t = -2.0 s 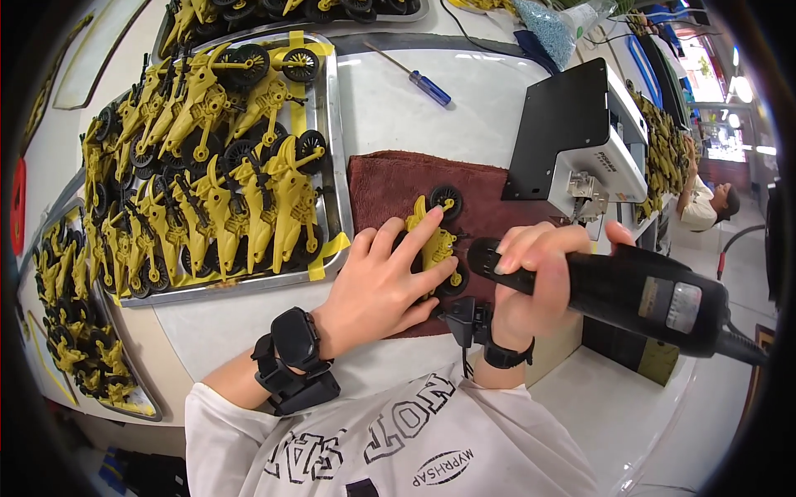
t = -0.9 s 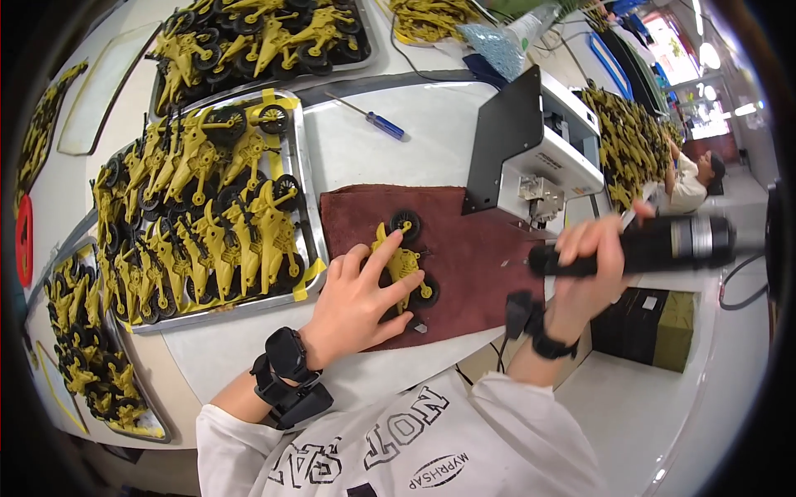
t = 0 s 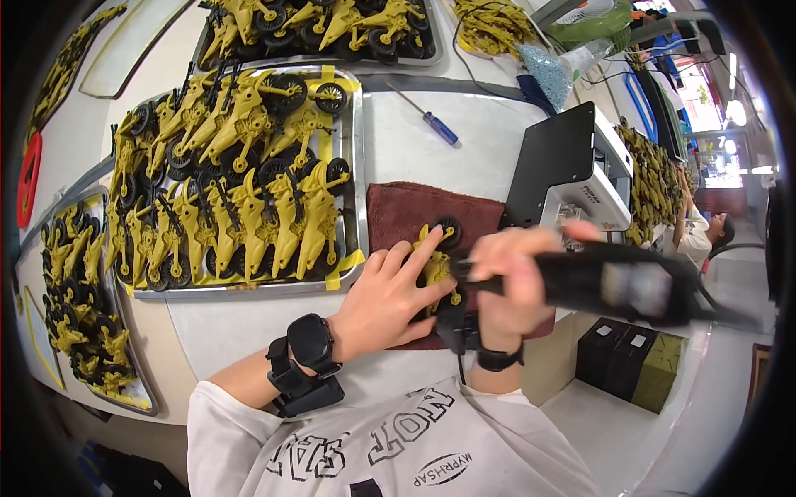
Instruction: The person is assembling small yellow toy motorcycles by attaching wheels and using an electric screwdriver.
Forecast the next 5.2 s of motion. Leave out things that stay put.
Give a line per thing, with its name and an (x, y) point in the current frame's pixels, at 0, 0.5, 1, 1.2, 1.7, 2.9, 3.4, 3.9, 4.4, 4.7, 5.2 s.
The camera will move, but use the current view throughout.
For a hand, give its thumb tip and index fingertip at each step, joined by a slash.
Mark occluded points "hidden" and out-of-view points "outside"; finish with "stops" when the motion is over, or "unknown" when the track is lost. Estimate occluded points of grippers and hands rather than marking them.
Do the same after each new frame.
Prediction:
black electric screwdriver: (587, 281) (594, 271) (601, 283) (604, 302) (585, 268) (580, 292) (574, 265) (580, 288) (574, 286) (577, 290) (581, 297)
yellow toy motorcycle: (437, 265) (434, 269) (433, 269) (448, 295) (434, 308) (431, 290) stops
left hand: (425, 321)/(449, 287) (426, 319)/(451, 282) (426, 323)/(449, 277) (437, 346)/(461, 294) (435, 354)/(447, 307) (425, 344)/(428, 263) (422, 344)/(430, 263) (421, 343)/(428, 269) stops
right hand: (515, 260)/(562, 217) (520, 250)/(577, 191) (603, 289)/(615, 223) (612, 310)/(622, 250) (530, 295)/(561, 192) (576, 305)/(588, 225) (562, 266)/(573, 206) (582, 294)/(594, 221) (557, 292)/(581, 218) (557, 295)/(583, 221) (565, 303)/(593, 227)

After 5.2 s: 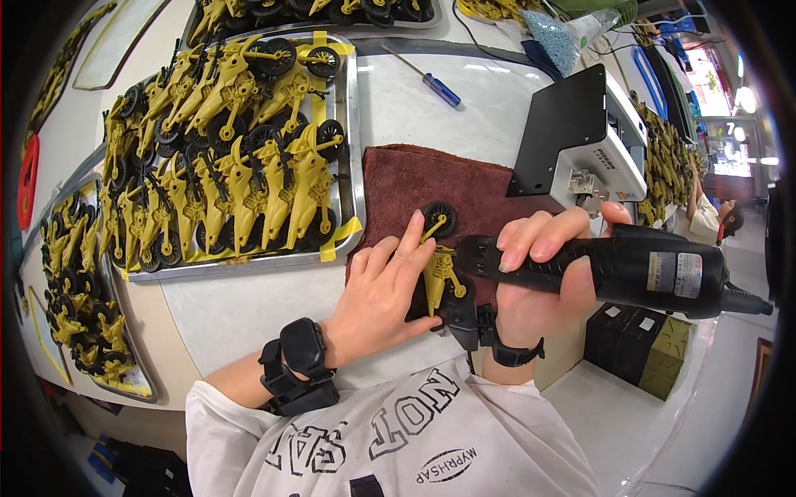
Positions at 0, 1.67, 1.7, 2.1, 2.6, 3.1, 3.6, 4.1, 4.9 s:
black electric screwdriver: (602, 267) (631, 307) (633, 306) (695, 250) (647, 285) (603, 202) (603, 195) (591, 204) (653, 338)
yellow toy motorcycle: (437, 263) (439, 262) (442, 261) (437, 263) (437, 261) (431, 263) (434, 260) (438, 258) (430, 288)
left hand: (424, 319)/(431, 239) (426, 327)/(446, 248) (427, 326)/(446, 248) (430, 320)/(445, 253) stops
right hand: (585, 272)/(612, 190) (632, 315)/(651, 251) (634, 315)/(652, 252) (693, 213)/(710, 202) (643, 288)/(663, 210) (540, 190)/(572, 132) (539, 182)/(572, 126) (532, 195)/(566, 147) (692, 410)/(692, 361)

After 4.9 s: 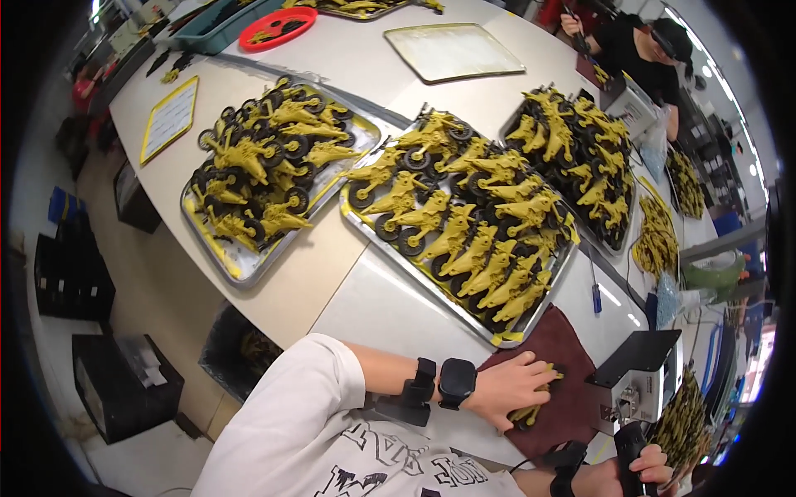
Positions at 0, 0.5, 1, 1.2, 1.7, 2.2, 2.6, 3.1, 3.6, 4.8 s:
black electric screwdriver: (636, 462) (616, 470) (614, 482) (613, 487) outside (611, 487) (608, 485) (641, 479) (668, 443) (582, 449)
yellow toy motorcycle: (530, 398) (219, 238) (237, 229) (235, 227) (230, 221) stops
yellow toy motorcycle: (432, 132) (432, 132) (432, 132) (432, 132) (431, 129) (553, 405) (544, 384) (534, 386) stops
left hand: (507, 422)/(549, 395) (232, 262)/(209, 233) (247, 257)/(223, 234) (299, 218)/(268, 165) (419, 144)/(417, 105) (529, 418)/(575, 398) (503, 404)/(556, 372) (497, 404)/(549, 374) (504, 407)/(544, 373) (497, 413)/(532, 394)
right hand: outside/(651, 482) (633, 472)/(646, 460) (627, 476)/(640, 468) (627, 477)/(640, 469) outside/(632, 489) (618, 477)/(635, 465) (615, 479)/(631, 469) (651, 467)/(663, 464) (672, 423)/(684, 420) (532, 445)/(596, 425)

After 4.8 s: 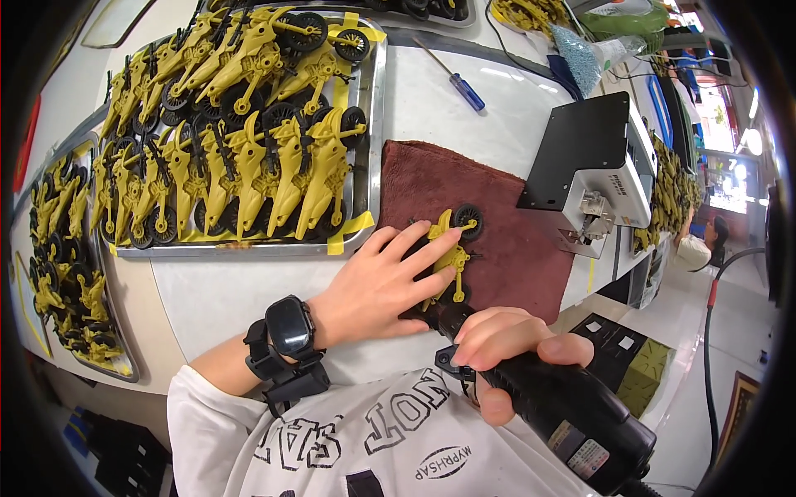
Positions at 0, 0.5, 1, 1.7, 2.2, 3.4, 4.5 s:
black electric screwdriver: (545, 391) (552, 395) (692, 279) (595, 388) (596, 361) (702, 284) (621, 314)
right hand: (462, 398)/(554, 349) (464, 388)/(525, 349) (695, 250)/(707, 237) (551, 401)/(614, 343) (566, 360)/(608, 305) (706, 262)/(720, 250) (563, 304)/(621, 229)

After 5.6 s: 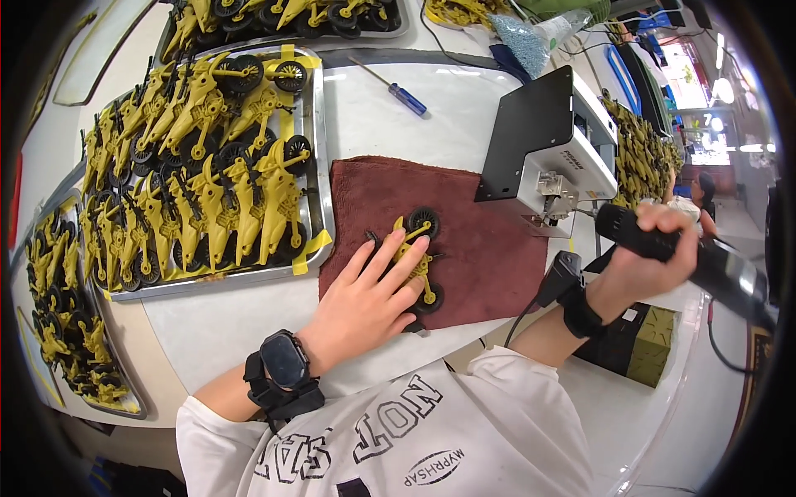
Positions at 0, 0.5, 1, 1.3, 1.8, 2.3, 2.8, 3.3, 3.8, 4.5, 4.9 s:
black electric screwdriver: (684, 255) (609, 297) (559, 299) (555, 288) (662, 307) (633, 286) (586, 227) (561, 191) (640, 311) (577, 229) (577, 232)
yellow toy motorcycle: (412, 261) (418, 260) (415, 260) (415, 260) (420, 264) (407, 262) (411, 260) (412, 263) (403, 264) (119, 405) (115, 398)
left hand: (409, 319)/(418, 283) (410, 320)/(421, 284) (411, 319)/(420, 283) (410, 320)/(420, 284) (412, 315)/(422, 285) (406, 317)/(417, 285) (411, 318)/(417, 283) (410, 318)/(418, 285) (402, 306)/(411, 277) (136, 404)/(112, 411) (129, 390)/(104, 395)
right hand: (696, 230)/(705, 206) (611, 308)/(630, 241) (521, 309)/(556, 236) (504, 302)/(536, 242) (693, 323)/(708, 269) (639, 288)/(654, 227) (529, 211)/(572, 163) (492, 190)/(519, 144) (672, 329)/(696, 249) (566, 221)/(573, 180) (568, 223)/(569, 182)

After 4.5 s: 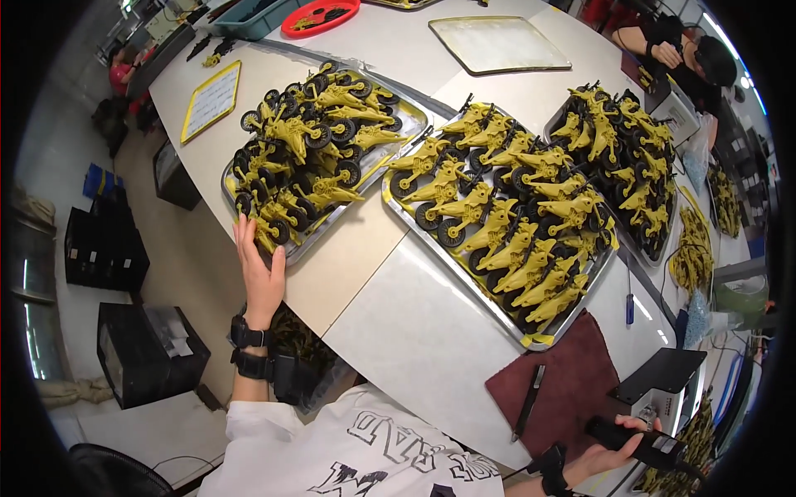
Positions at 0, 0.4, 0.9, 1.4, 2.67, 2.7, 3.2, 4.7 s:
black electric screwdriver: (641, 444) (639, 445) (636, 447) (626, 458) outside outside (646, 485) (601, 460)
yellow toy motorcycle: (265, 227) (273, 223) (280, 214) stops
yellow toy motorcycle: (510, 152) (510, 152) (510, 152) (513, 149) (542, 389) (542, 390) (550, 393) (554, 386)
left hand: (279, 248)/(253, 220) (291, 237)/(268, 209) (444, 263)/(438, 199) (527, 171)/(529, 142) (511, 405)/(569, 388) (510, 405)/(568, 388) (524, 425)/(572, 384) (518, 413)/(561, 395)
right hand: (643, 432)/(660, 417) (643, 434)/(657, 417) (640, 438)/(655, 424) (627, 444)/(647, 435) unknown

